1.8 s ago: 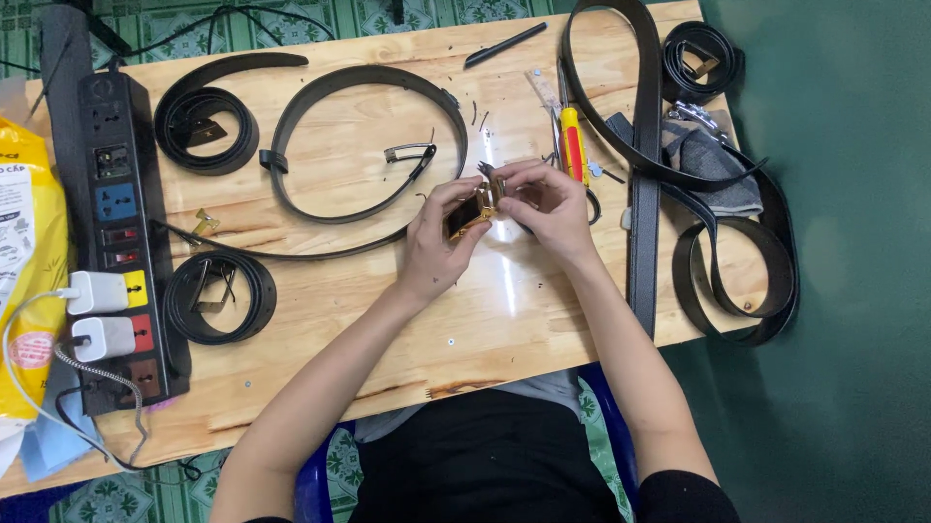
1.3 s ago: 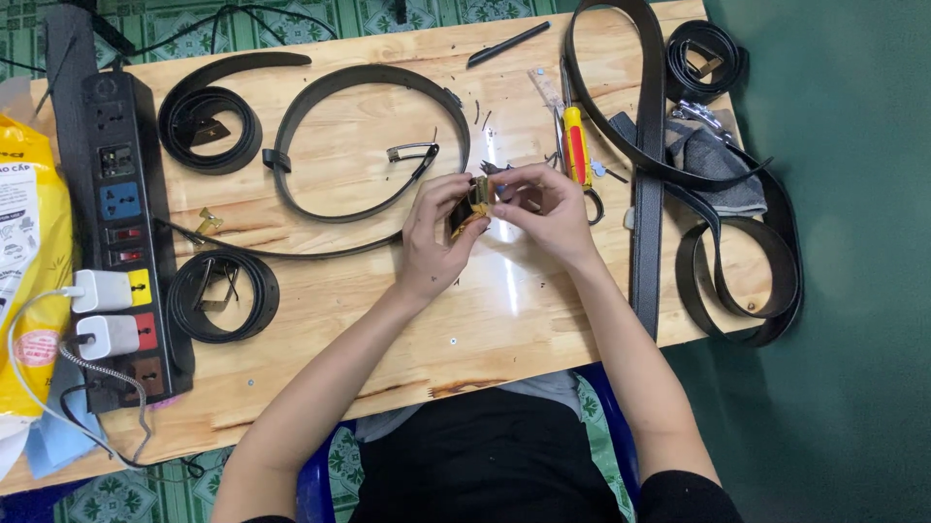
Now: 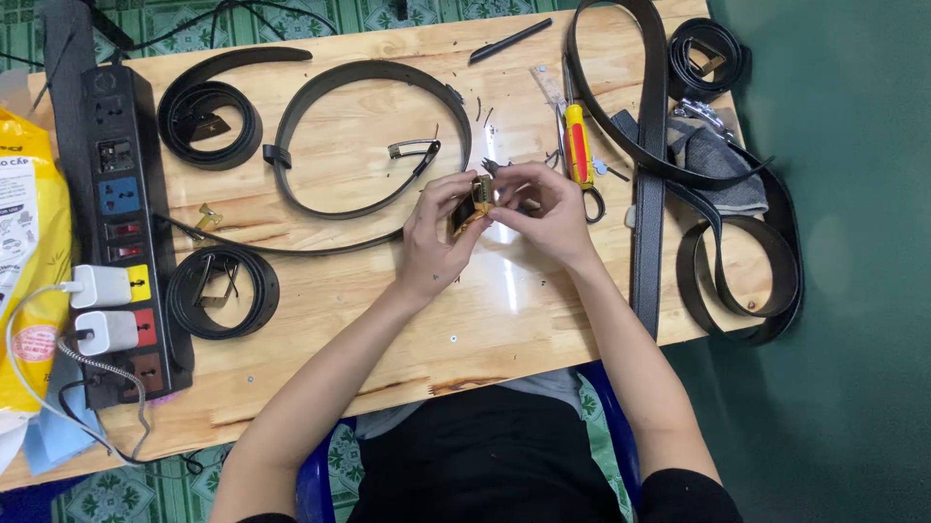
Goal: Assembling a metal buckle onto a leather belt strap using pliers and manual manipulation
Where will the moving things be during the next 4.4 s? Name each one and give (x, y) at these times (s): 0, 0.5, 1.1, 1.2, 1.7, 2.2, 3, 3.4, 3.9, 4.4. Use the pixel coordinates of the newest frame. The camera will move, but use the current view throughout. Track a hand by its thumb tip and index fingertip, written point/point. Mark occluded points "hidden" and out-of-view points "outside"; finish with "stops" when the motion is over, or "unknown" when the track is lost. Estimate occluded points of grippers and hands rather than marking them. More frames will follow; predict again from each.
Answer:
left hand: (488, 215)/(466, 185) (489, 215)/(470, 184) (492, 218)/(475, 191) (491, 218)/(474, 190) (480, 210)/(468, 185) (497, 221)/(481, 183) (503, 226)/(492, 196) (482, 208)/(473, 175) (486, 211)/(480, 178) (481, 226)/(466, 194)
right hand: (486, 217)/(496, 172) (486, 217)/(498, 168) (496, 203)/(504, 184) (495, 203)/(501, 184) (487, 212)/(494, 191) (488, 207)/(492, 179) (497, 194)/(500, 187) (497, 199)/(498, 193) (490, 202)/(489, 188) (488, 208)/(486, 191)

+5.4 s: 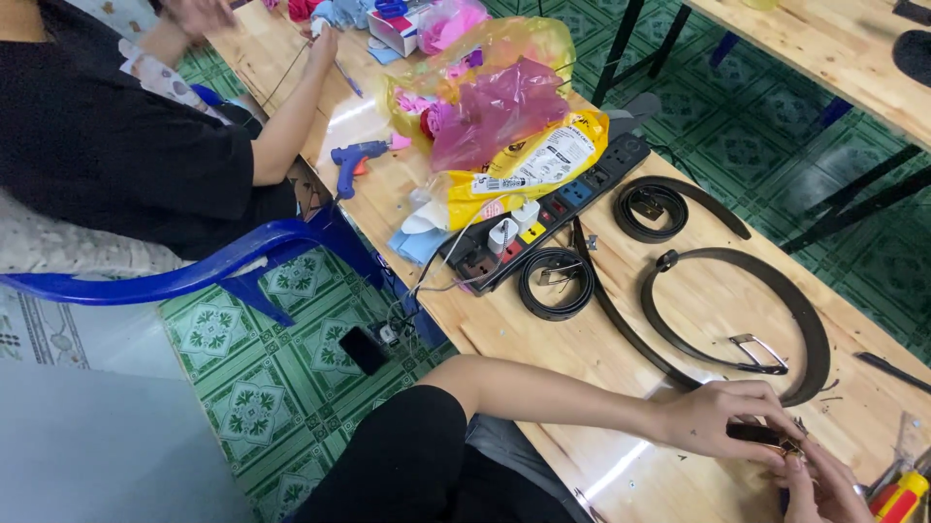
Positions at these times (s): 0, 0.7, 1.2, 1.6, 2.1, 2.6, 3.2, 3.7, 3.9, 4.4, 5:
gold metal belt buckle: (764, 437) (761, 433) (763, 432) (766, 434) (775, 435) (786, 427) (787, 436) (791, 435) (791, 438) (790, 444) (796, 428)
left hand: (779, 461)/(802, 438) (778, 457)/(801, 432) (776, 455)/(801, 432) (782, 456)/(807, 433) (797, 460)/(818, 435) (802, 448)/(824, 424) (799, 453)/(824, 433) (804, 455)/(826, 436) (803, 457)/(827, 440) (806, 466)/(838, 448) (803, 450)/(824, 428)
right hand: (795, 455)/(810, 441) (794, 451)/(808, 440) (789, 453)/(804, 441) (799, 460)/(818, 449) (807, 452)/(828, 449) (786, 448)/(813, 445) (791, 455)/(819, 447) (795, 455)/(826, 435) (792, 456)/(821, 435) (815, 462)/(836, 450) (793, 449)/(807, 451)

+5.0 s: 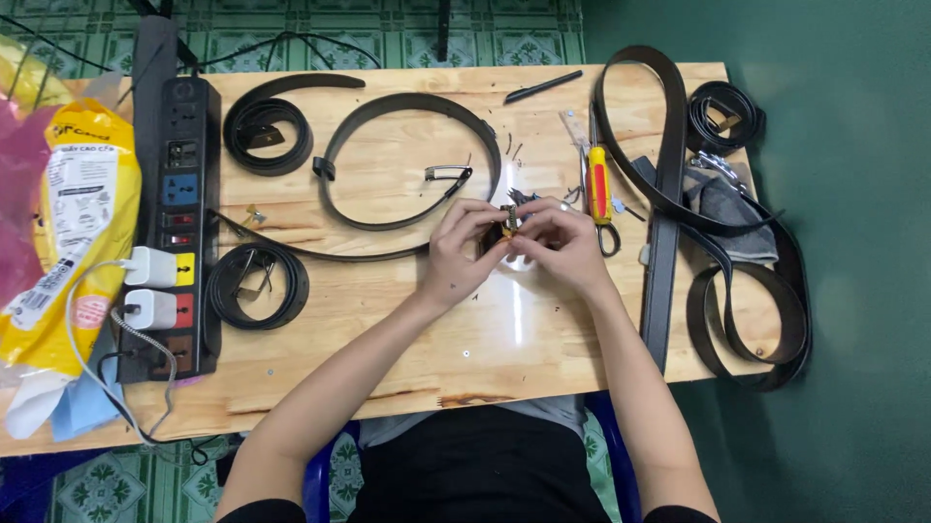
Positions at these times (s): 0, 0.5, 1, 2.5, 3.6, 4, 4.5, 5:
gold metal belt buckle: (498, 228) (501, 230) (506, 245) (502, 236) (498, 229) (501, 230) (511, 229) (498, 232)
left hand: (511, 241)/(505, 215) (514, 240)/(509, 212) (520, 256)/(516, 225) (493, 225)/(498, 209) (495, 236)/(493, 200) (497, 231)/(492, 202) (510, 241)/(505, 205) (502, 238)/(501, 213)
right hand: (511, 242)/(518, 234) (516, 238)/(524, 224) (529, 232)/(530, 223) (519, 230)/(518, 215) (508, 235)/(514, 217) (507, 240)/(515, 212) (521, 232)/(524, 207) (518, 234)/(508, 208)

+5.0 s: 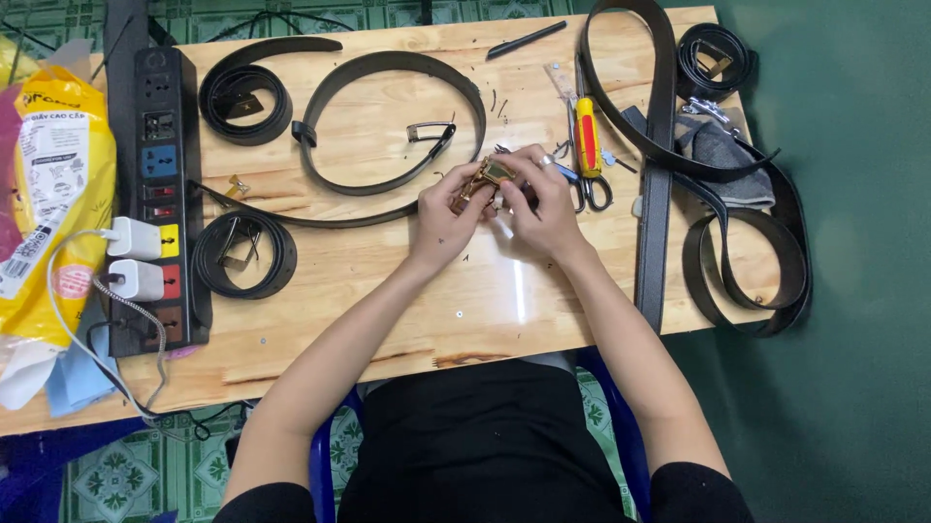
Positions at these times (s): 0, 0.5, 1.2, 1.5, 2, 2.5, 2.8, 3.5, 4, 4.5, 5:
gold metal belt buckle: (483, 182) (477, 182) (469, 185) (471, 188) (478, 191) (475, 187) (476, 192) (479, 191) (478, 193) stops
left hand: (488, 189)/(486, 162) (487, 190)/(484, 164) (461, 179)/(476, 164) (474, 185)/(485, 164) (481, 193)/(491, 165) (481, 187)/(485, 161) (472, 183)/(493, 172) (476, 185)/(494, 166) (472, 187)/(495, 168) (471, 191)/(490, 165) (481, 199)/(491, 170)
right hand: (503, 179)/(491, 154) (501, 178)/(501, 163) (489, 196)/(492, 166) (513, 175)/(507, 164) (510, 178)/(501, 160) (490, 190)/(506, 177) (491, 195)/(498, 165) (515, 173)/(510, 167) (491, 198)/(505, 175) (506, 173)/(502, 164) (479, 205)/(495, 194)

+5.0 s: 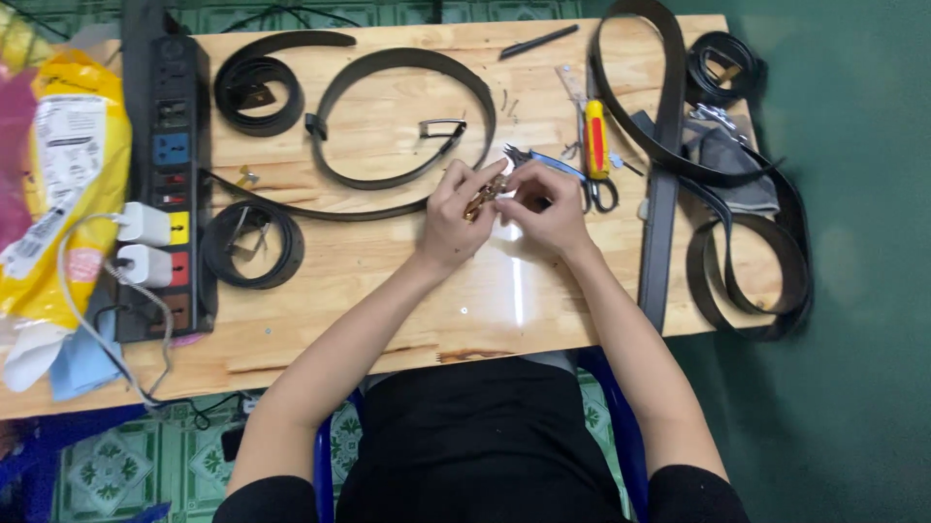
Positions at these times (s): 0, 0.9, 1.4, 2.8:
right hand: (489, 202)/(505, 191) (506, 186)/(512, 175) (515, 173)/(515, 164) (532, 173)/(534, 199)

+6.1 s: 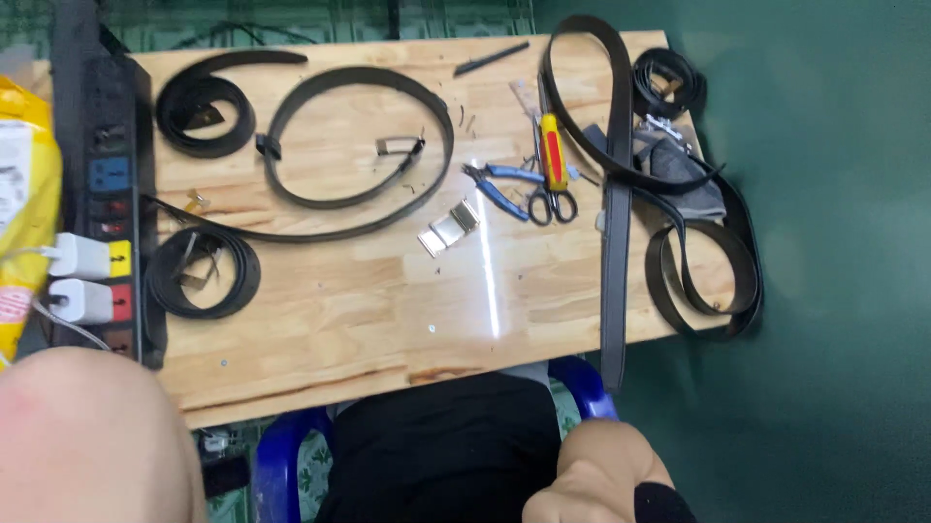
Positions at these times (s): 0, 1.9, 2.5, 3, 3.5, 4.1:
gold metal belt buckle: (448, 230) (448, 230) (459, 207) (469, 188) (467, 177) (469, 175)
right hand: (556, 436)/(547, 424) (567, 293)/(565, 285) (485, 157)/(507, 186) (485, 138)/(499, 165) (496, 148)/(506, 174) (478, 173)/(476, 156)

